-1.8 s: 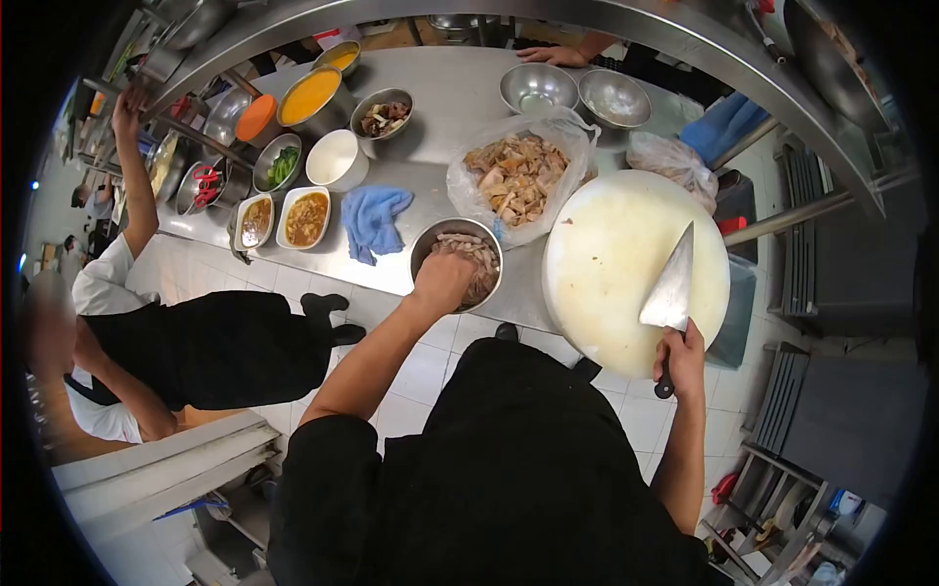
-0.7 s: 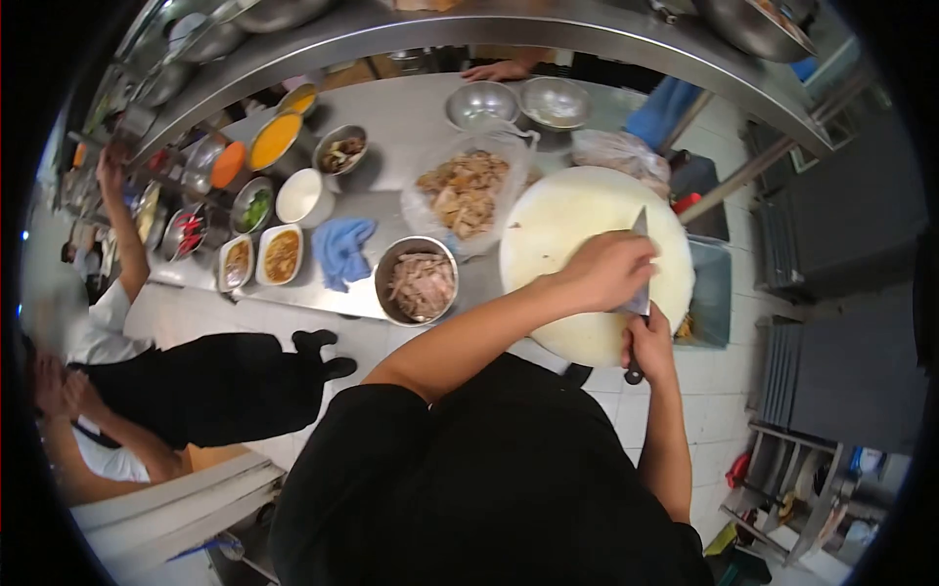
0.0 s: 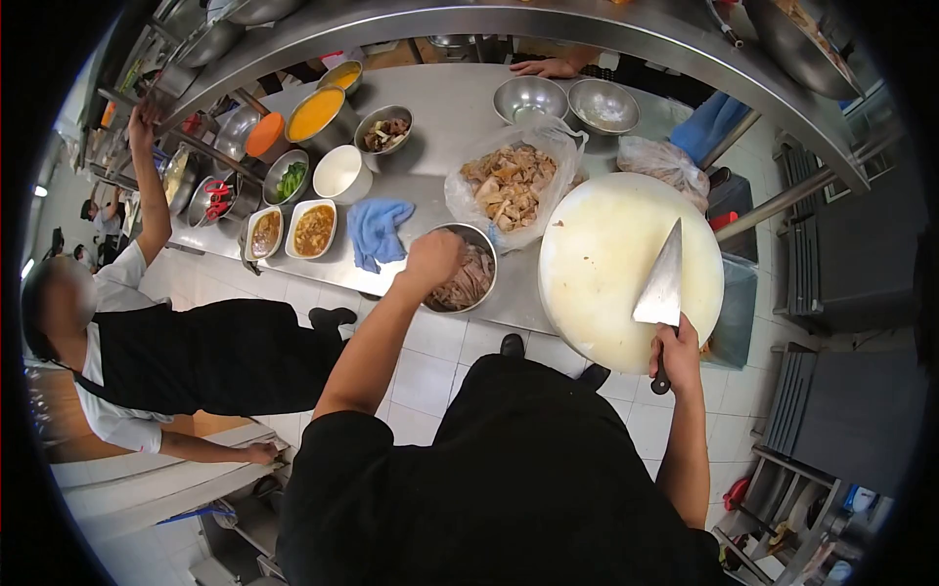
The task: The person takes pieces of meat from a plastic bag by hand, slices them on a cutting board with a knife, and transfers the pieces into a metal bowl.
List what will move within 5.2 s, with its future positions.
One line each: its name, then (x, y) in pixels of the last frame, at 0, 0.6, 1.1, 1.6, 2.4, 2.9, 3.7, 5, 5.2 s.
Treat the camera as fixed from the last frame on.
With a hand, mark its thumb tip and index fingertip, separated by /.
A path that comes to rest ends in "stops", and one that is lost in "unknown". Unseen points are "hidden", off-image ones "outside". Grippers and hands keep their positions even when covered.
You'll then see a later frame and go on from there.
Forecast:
wide-bladed knife with black handle: (663, 293) (670, 269) (668, 280) (666, 291) (662, 289) (698, 288) (723, 303) (659, 302) (661, 310)
cooked meat piece with golden skin: hidden hidden hidden hidden (490, 173) (645, 311) (646, 320) stops
left hand: (458, 257)/(455, 251) (756, 277)/(750, 261) (534, 181)/(530, 171) (506, 184)/(508, 180) (488, 169)/(487, 165) (632, 310)/(642, 304) (635, 304)/(643, 296) (632, 305)/(637, 301) (631, 304)/(637, 301)

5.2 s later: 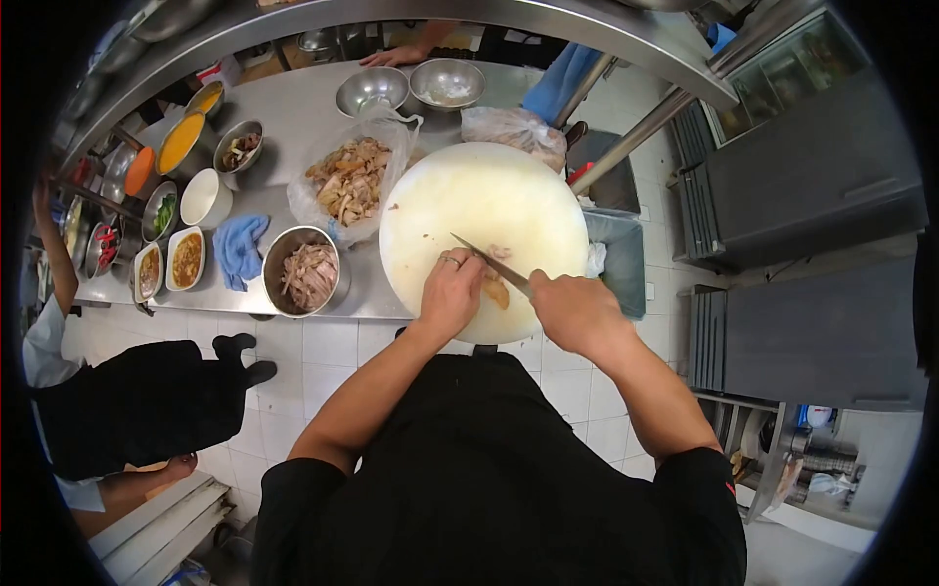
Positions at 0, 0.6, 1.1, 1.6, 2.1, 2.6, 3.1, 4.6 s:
wide-bladed knife with black handle: (505, 272) (506, 278) (498, 272) (503, 286) (497, 276) (542, 287) (350, 283) (476, 234)
left hand: (476, 273)/(481, 269) (473, 276)/(477, 272) (470, 277)/(474, 275) (468, 278)/(473, 276) (471, 283)/(473, 277) (511, 285)/(506, 243) (310, 246)/(297, 231) (397, 157)/(381, 150)
right hand: (545, 298)/(547, 292) (547, 307)/(548, 300) (538, 294)/(539, 291) (533, 307)/(542, 302) (522, 283)/(531, 289) (548, 321)/(548, 316) (373, 315)/(377, 304) (474, 279)/(478, 269)

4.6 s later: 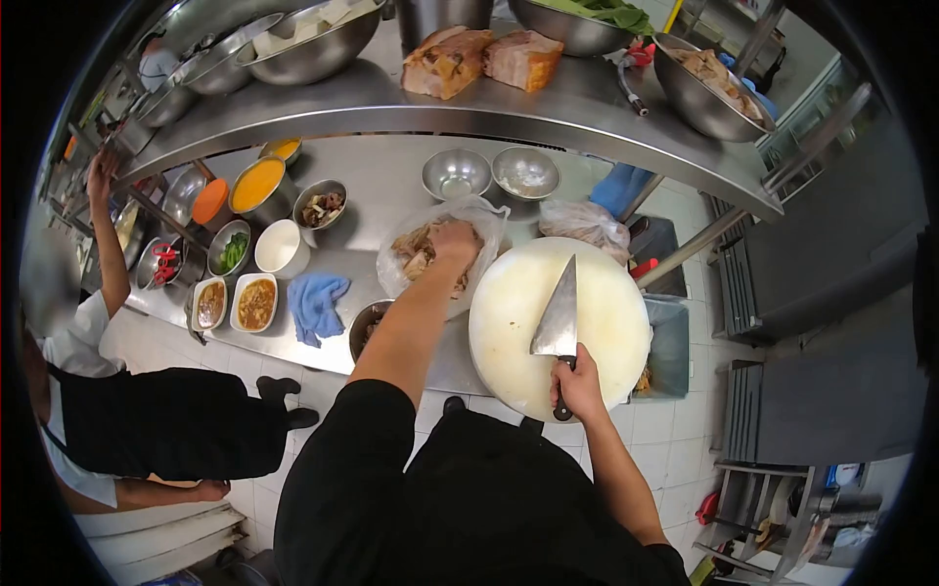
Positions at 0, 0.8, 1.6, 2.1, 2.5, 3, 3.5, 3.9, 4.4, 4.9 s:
wide-bladed knife with black handle: (559, 325) (602, 330) (569, 377) (566, 373) (561, 382) (560, 370) (576, 390) (453, 354) (552, 337) (550, 334)
small cooked meat piece: hidden (563, 379) (556, 381) (556, 385) (557, 376) (550, 388) (561, 381) (413, 341) hidden hidden
left hand: (481, 242)/(465, 233) (561, 383)/(574, 379) (551, 385)/(553, 384) (546, 386)/(551, 385) (543, 390)/(546, 389) (540, 392)/(543, 389) (547, 394)/(570, 370) (405, 343)/(408, 317) (445, 286)/(432, 248) (460, 237)/(449, 217)
right hand: (555, 365)/(559, 357) (616, 373)/(617, 358) (600, 404)/(609, 394) (596, 395)/(605, 384) (589, 406)/(601, 393) (588, 387)/(594, 377) (590, 416)/(587, 415) (472, 381)/(480, 384) (553, 369)/(552, 373) (553, 370)/(552, 373)

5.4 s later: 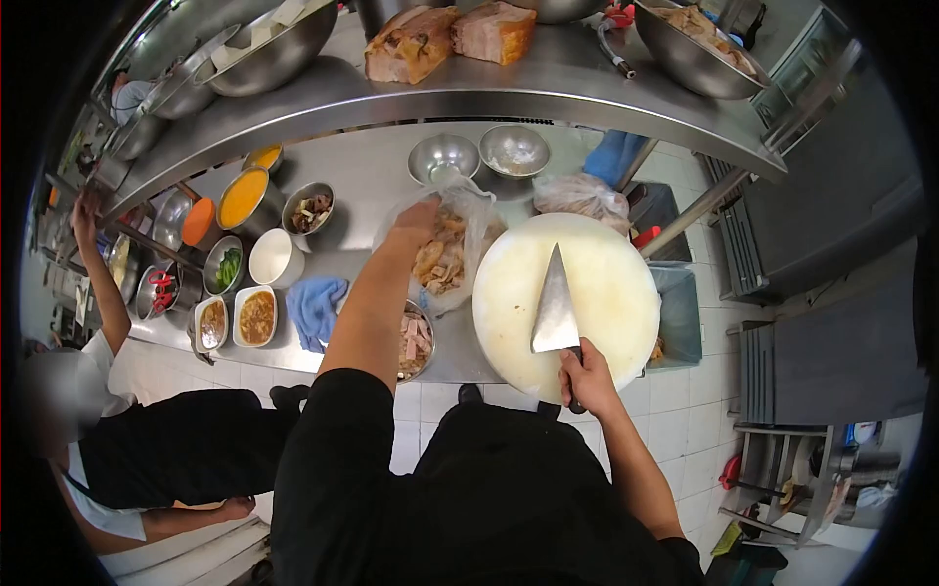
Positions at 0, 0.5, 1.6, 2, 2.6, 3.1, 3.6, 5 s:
wide-bladed knife with black handle: (556, 314) (556, 322) (612, 323) (607, 352) (600, 353) (594, 349) (596, 348) (592, 362)
left hand: (431, 226)/(436, 204) (424, 237)/(424, 200) (576, 352)/(562, 329) (566, 346)/(572, 336) (563, 346)/(565, 340) (557, 348)/(558, 343) (556, 350)/(559, 345) (549, 350)/(554, 347)
right hand: (561, 352)/(564, 357) (563, 358)/(566, 362) (635, 359)/(635, 341) (636, 385)/(641, 375) (627, 377)/(637, 366) (621, 367)/(629, 360) (623, 373)/(633, 365) (619, 384)/(631, 374)

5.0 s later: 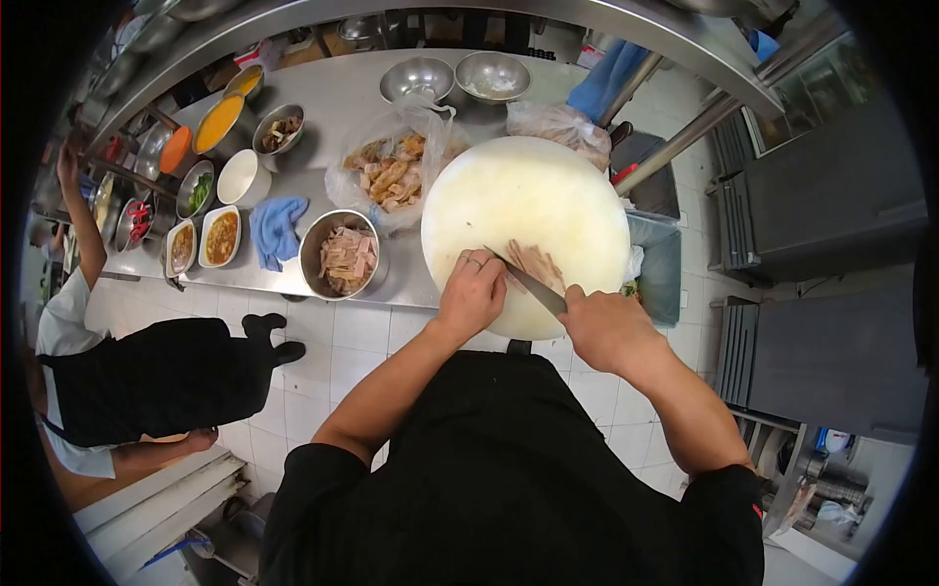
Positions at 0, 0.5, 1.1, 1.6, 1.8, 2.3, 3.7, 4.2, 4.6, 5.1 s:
wide-bladed knife with black handle: (538, 290) (571, 272) (499, 258) (488, 236) (565, 240) (557, 239) (553, 239) (576, 270) (564, 255) (550, 263)
pinkish cooked meat piece: (530, 270) (524, 266) (492, 262) hidden hidden hidden hidden hidden hidden hidden
pale brown cooked meat piece: hidden hidden hidden hidden hidden hidden (427, 150) (541, 269) stops
left hand: (497, 275)/(501, 272) (500, 274)/(501, 254) (495, 255)/(483, 227) (362, 231)/(353, 218) (503, 251)/(506, 231) (354, 218)/(352, 208) (419, 157)/(421, 146) (521, 283)/(531, 269) (533, 275)/(537, 263) (524, 276)/(526, 263)
right hand: (567, 319)/(583, 311) (598, 292)/(598, 306) (502, 289)/(506, 296) (500, 270)/(500, 277) (563, 269)/(562, 277) (557, 273)/(557, 279) (552, 280)/(557, 274) (601, 304)/(610, 295) (592, 285)/(605, 276) (587, 298)/(594, 290)

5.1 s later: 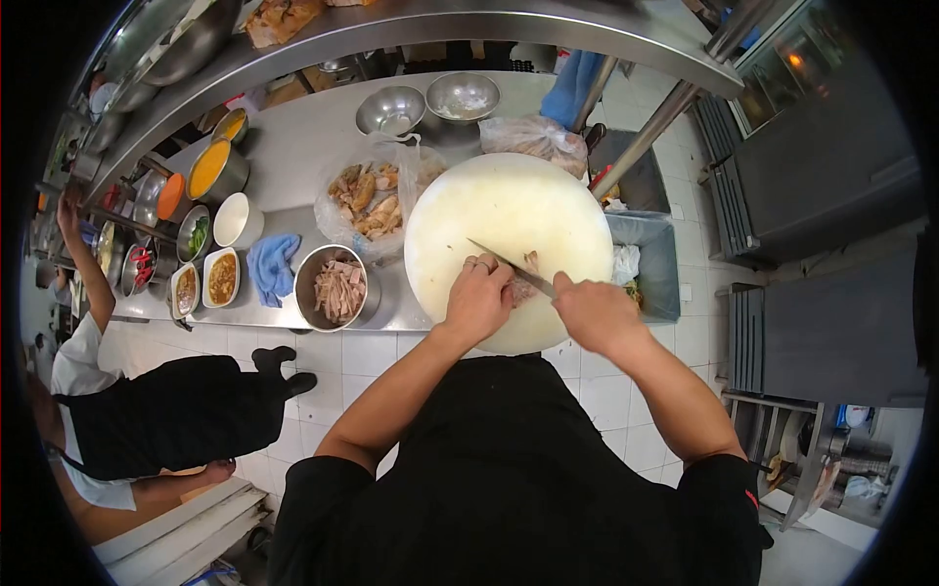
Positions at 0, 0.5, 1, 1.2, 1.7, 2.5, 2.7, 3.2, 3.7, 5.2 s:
wide-bladed knife with black handle: (528, 277) (525, 280) (519, 274) (509, 279) (516, 277) (503, 282) (542, 267) (513, 272) (394, 273) (508, 264)
left hand: (506, 292)/(506, 279) (502, 291)/(500, 281) (497, 295)/(497, 287) (496, 294)/(497, 285) (492, 294)/(495, 287) (486, 294)/(488, 292) (492, 303)/(484, 278) (528, 275)/(514, 241) (333, 257)/(327, 240) (420, 206)/(410, 181)
right hand: (568, 307)/(575, 298) (565, 304)/(566, 294) (558, 295)/(559, 286) (551, 308)/(556, 300) (555, 304)/(558, 297) (532, 299)/(543, 290) (573, 291)/(577, 299) (524, 304)/(530, 310) (417, 307)/(422, 310) (526, 306)/(528, 293)

